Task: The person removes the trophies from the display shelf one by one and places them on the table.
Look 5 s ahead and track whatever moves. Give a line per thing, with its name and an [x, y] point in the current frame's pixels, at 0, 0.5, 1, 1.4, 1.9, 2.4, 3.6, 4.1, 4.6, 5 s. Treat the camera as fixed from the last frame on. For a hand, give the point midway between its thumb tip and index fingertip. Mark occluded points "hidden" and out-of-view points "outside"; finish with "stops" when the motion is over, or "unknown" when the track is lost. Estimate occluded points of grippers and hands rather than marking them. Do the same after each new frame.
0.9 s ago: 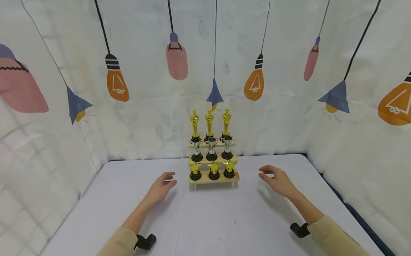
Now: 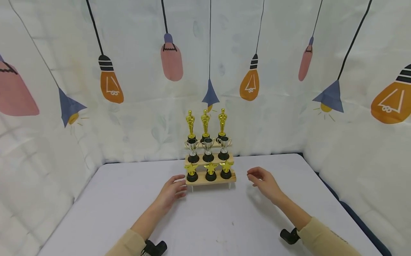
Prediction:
right hand: [243, 176] [237, 177] [233, 175] [229, 174] [227, 173] [226, 172] [221, 173] stops

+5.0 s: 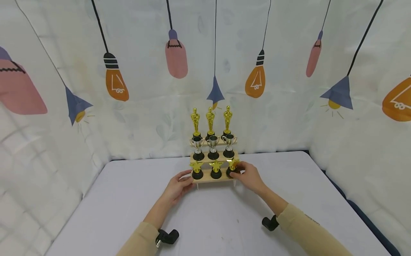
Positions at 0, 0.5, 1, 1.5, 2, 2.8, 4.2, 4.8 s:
gold star trophy with black base: [232, 168] [233, 168] [231, 168] [230, 171] [228, 177] [222, 187] [209, 194] [202, 196]
right hand: [227, 171] [228, 172] [226, 172] [224, 175] [222, 180] [216, 191] [201, 198] [195, 201]

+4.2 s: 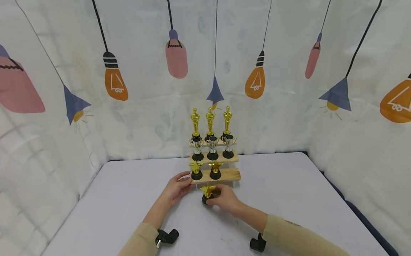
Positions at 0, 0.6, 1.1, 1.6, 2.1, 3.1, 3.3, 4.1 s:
right hand: [201, 199] [194, 202] [194, 199] [196, 198] [205, 193] [213, 173] [212, 173] [209, 175]

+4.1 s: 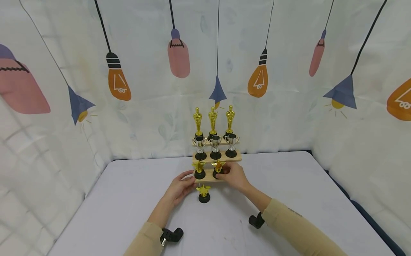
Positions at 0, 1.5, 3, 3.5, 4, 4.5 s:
gold star trophy with black base: [218, 169] [222, 173] [222, 187] [221, 189] [220, 192] [220, 193]
right hand: [212, 175] [215, 175] [214, 192] [214, 196] stops

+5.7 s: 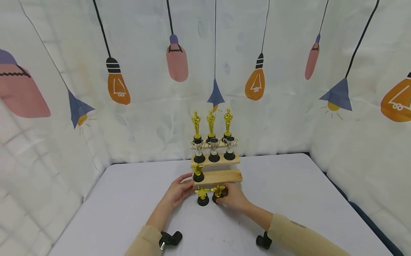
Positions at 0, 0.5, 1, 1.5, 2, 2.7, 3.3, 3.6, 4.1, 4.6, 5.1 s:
gold star trophy with black base: [198, 172] [198, 172] [198, 172] [198, 172] [198, 172] [198, 172] [198, 173] [197, 173] [199, 174] [204, 173] [208, 173]
right hand: [211, 196] [218, 197] [219, 188] [212, 183] [205, 181] [198, 178] [193, 177] [191, 177] [193, 177] [198, 177] [201, 178]

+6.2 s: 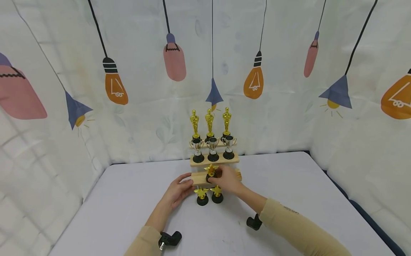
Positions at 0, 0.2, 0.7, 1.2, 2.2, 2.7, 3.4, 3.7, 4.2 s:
gold star trophy with black base: [211, 174] [212, 172] [215, 172] [221, 172] [234, 180] [236, 186] [235, 191] stops
right hand: [204, 177] [205, 176] [208, 174] [213, 175] [227, 184] [229, 191] [228, 196] stops

